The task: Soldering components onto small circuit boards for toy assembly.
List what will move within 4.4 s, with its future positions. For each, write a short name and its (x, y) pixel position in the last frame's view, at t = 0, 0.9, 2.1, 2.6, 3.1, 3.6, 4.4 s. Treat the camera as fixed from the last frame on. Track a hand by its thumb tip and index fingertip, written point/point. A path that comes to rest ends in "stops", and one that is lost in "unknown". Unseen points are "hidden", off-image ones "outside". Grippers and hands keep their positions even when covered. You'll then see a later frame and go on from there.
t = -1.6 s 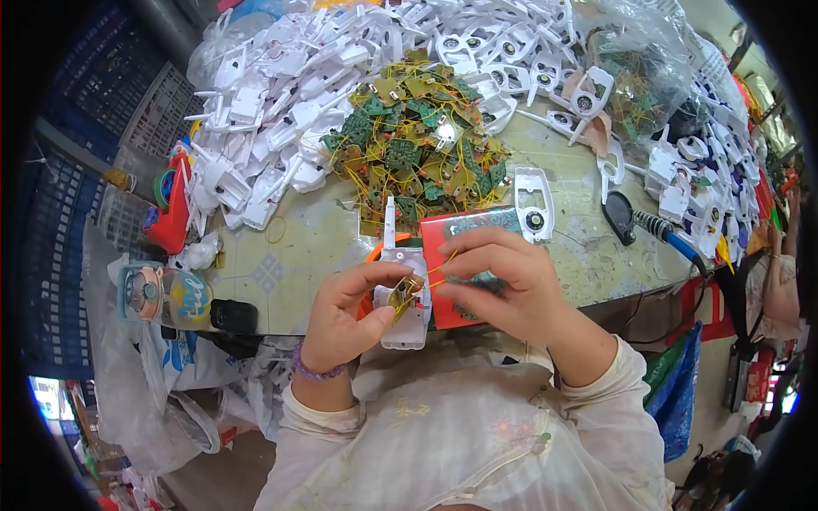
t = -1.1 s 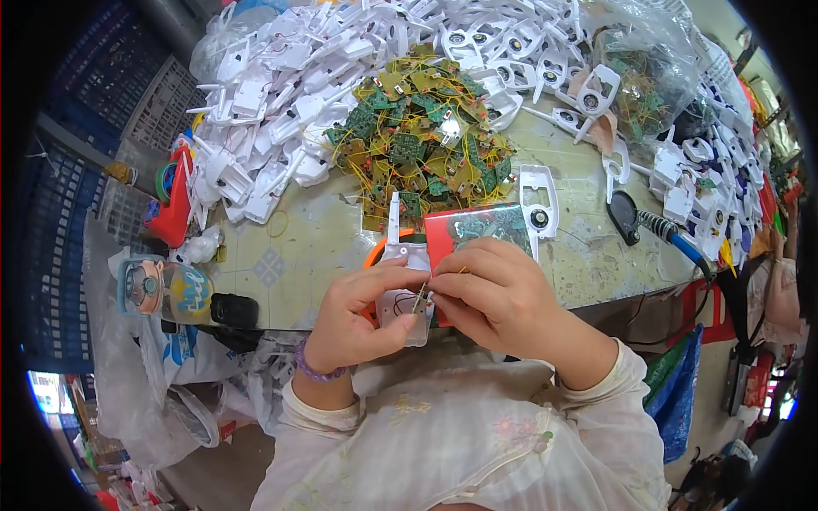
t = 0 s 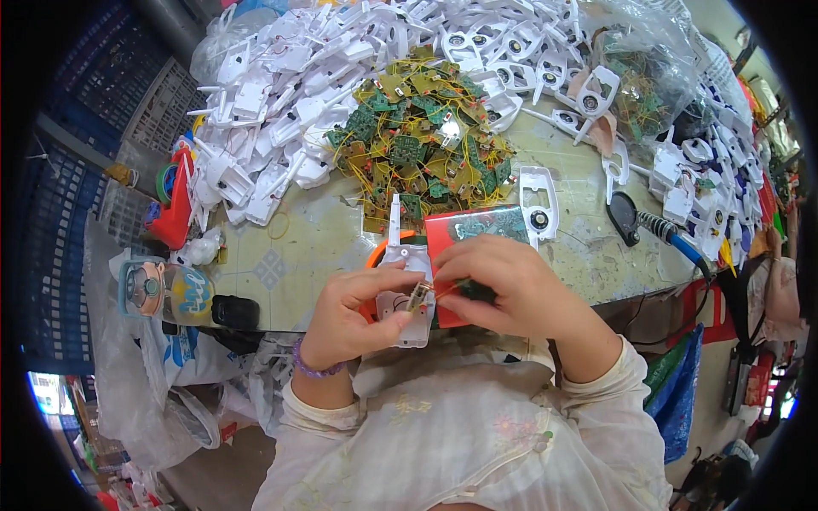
blue-handled soldering iron: (668, 234) (668, 234) (668, 234) (668, 234) (668, 234) (668, 234) (583, 349)
white toy front shell with speaker: (538, 208) (538, 208) (474, 304) (459, 297) (484, 264) (491, 282) (491, 282)
small circuit board with yellow wires: (417, 298) hidden (380, 295) hidden hidden hidden hidden
left hand: (404, 320)/(419, 281) (424, 297)/(434, 284) (370, 273)/(372, 268) (404, 276)/(406, 264) (422, 281)/(425, 273) (440, 290)/(442, 287) (455, 283)/(454, 280)
right hand: (450, 301)/(445, 282) (492, 277)/(484, 258) (453, 272)/(440, 261) (441, 280)/(434, 268) (475, 348)/(467, 325) (629, 269)/(656, 268) (626, 409)/(629, 374)

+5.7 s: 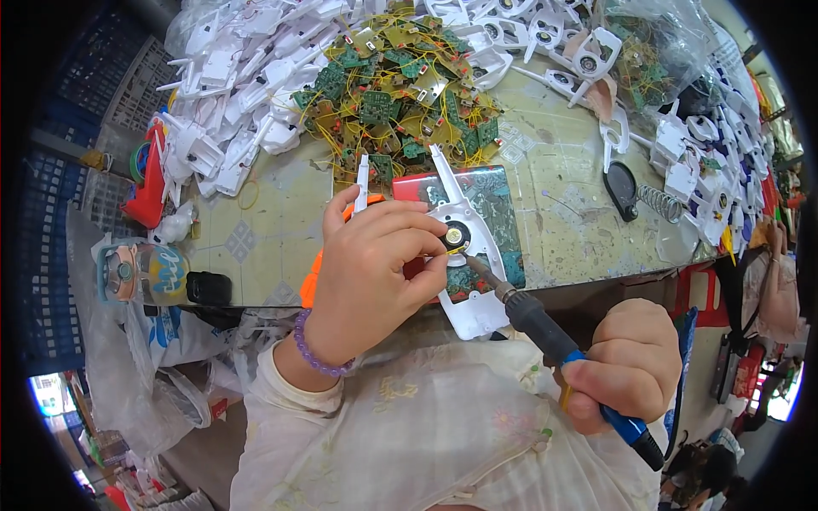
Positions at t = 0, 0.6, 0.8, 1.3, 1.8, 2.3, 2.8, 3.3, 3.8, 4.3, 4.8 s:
blue-handled soldering iron: (552, 337) (570, 340) (605, 320) (599, 325) (572, 330) (562, 328) (560, 333) (719, 264) (687, 217) (677, 217) (677, 217)
white toy front shell with speaker: (464, 255) (464, 255) (464, 255) (464, 255) (464, 255) (464, 255) (464, 255) (464, 255) (464, 255) (452, 252) (370, 257)
right hand: (553, 388)/(574, 364) (578, 401)/(597, 374) (635, 396)/(638, 356) (628, 393)/(628, 355) (582, 379)/(600, 358) (568, 380)/(584, 363) (572, 372)/(585, 360) (727, 315)/(727, 297) (669, 214)/(668, 226) (455, 326)/(495, 303) (414, 334)/(395, 316)

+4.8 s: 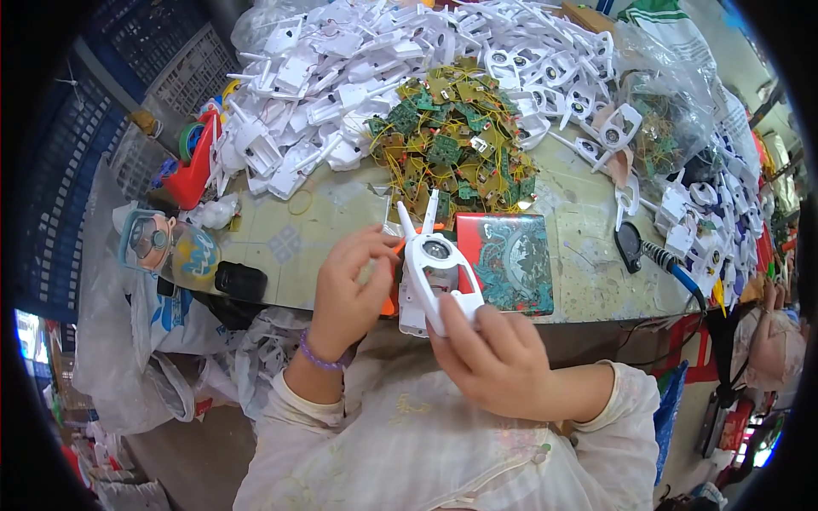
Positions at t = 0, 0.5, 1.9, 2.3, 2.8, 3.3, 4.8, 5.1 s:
white toy front shell with speaker: (438, 271) (413, 266) (300, 407) hidden hidden hidden hidden hidden
white toy back shell with antenna: (412, 301) (440, 261) hidden hidden hidden hidden hidden hidden
small circuit board with yellow wires: hidden hidden hidden hidden hidden hidden (491, 255) (480, 222)
left hand: (394, 256)/(394, 249) (406, 198)/(411, 212) (305, 367)/(299, 363) (303, 287)/(308, 281) (315, 124)/(313, 122) (312, 130)/(310, 123) (445, 251)/(439, 204) (471, 243)/(486, 189)
right hand: (457, 345)/(446, 326) (443, 384)/(425, 362) (453, 384)/(436, 373) (470, 380)/(453, 370) (563, 184)/(563, 171) (577, 149)/(591, 148) (499, 176)/(493, 165) (514, 212)/(505, 183)

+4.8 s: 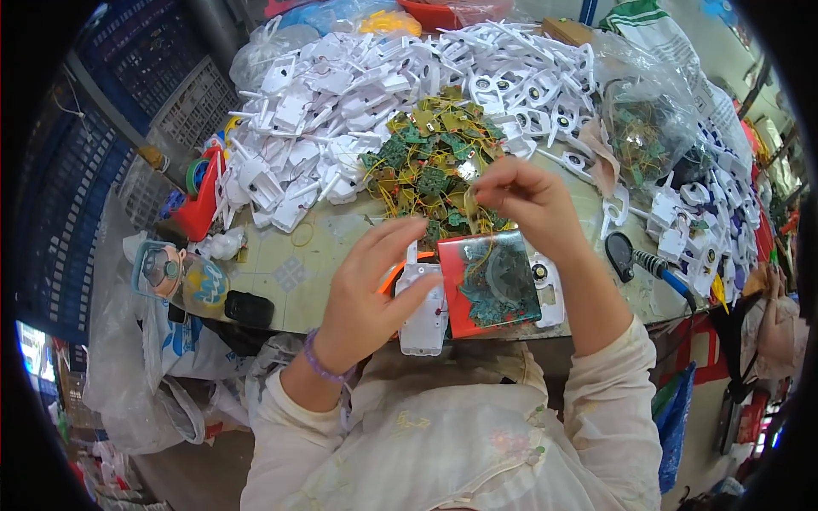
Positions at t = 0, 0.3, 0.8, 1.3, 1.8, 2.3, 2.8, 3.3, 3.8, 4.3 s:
blue-handled soldering iron: (665, 272) (665, 272) (665, 272) (665, 272) (665, 272) (671, 267) (639, 375) (538, 373) stops
small circuit board with yellow wires: (478, 275) (463, 245) (498, 255) (486, 283) stops
left hand: (433, 274)/(425, 231) (457, 265)/(466, 215) (455, 312)/(444, 302) (454, 310)/(459, 300) (462, 309)/(461, 301) (463, 307)/(464, 302) (465, 303)/(467, 298) unknown
right hand: (482, 201)/(475, 191) (494, 234)/(485, 208) (525, 255)/(526, 246) (515, 278)/(516, 265) (667, 299)/(685, 303) (672, 261)/(673, 256) (655, 440)/(660, 412) (533, 427)/(552, 404) unknown

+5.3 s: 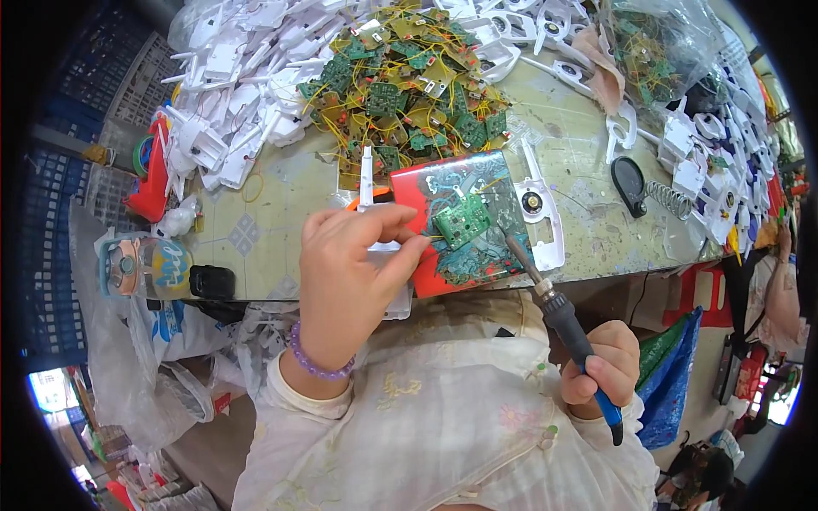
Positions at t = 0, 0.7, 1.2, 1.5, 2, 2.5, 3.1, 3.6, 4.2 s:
blue-handled soldering iron: (569, 331) (560, 338) (549, 337) (548, 336) (554, 337) (715, 281) (692, 218) stops
small circuit board with yellow wires: (461, 221) (461, 220) (461, 223) (461, 223) (460, 222) (459, 221) (449, 221) (397, 231) (372, 240)
left hand: (413, 246)/(405, 218) (434, 254)/(441, 248) (432, 263)/(440, 253) (433, 264)/(441, 254) unknown
right hand: (561, 385)/(586, 365) (553, 395)/(580, 364) (542, 397)/(568, 365) (542, 399)/(569, 368) (550, 399)/(575, 366) (722, 319)/(721, 309) (645, 231)/(656, 242) (430, 281)/(429, 250) (405, 269)/(408, 246)

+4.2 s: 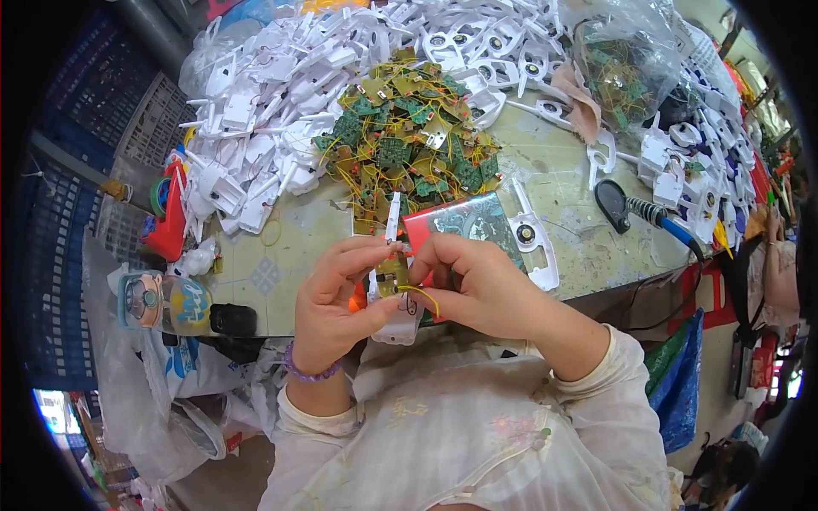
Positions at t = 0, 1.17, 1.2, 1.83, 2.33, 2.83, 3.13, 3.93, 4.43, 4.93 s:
blue-handled soldering iron: (667, 222) (667, 222) (667, 222) (667, 222) (674, 220) (702, 283) (585, 305) (556, 283) (598, 273) (611, 276)
white toy front shell with speaker: (533, 247) (536, 246) (541, 240) (477, 265) stops
left hand: (395, 305)/(386, 250) (420, 275)/(422, 259) (421, 274)/(422, 256) (427, 291)/(432, 278) (436, 288)/(437, 279) (445, 273)/(442, 276) (446, 274)/(441, 275) (447, 275)/(444, 277) (442, 287)/(443, 262) (393, 295)/(415, 282)
right hand: (421, 297)/(422, 278) (554, 239)/(559, 226) (559, 237)/(563, 223) (629, 242)/(649, 239) (700, 227)/(701, 227) (725, 305)/(734, 298) (627, 339)/(626, 317) (585, 297)/(593, 289) (642, 279)/(637, 277) (652, 287)/(645, 286)

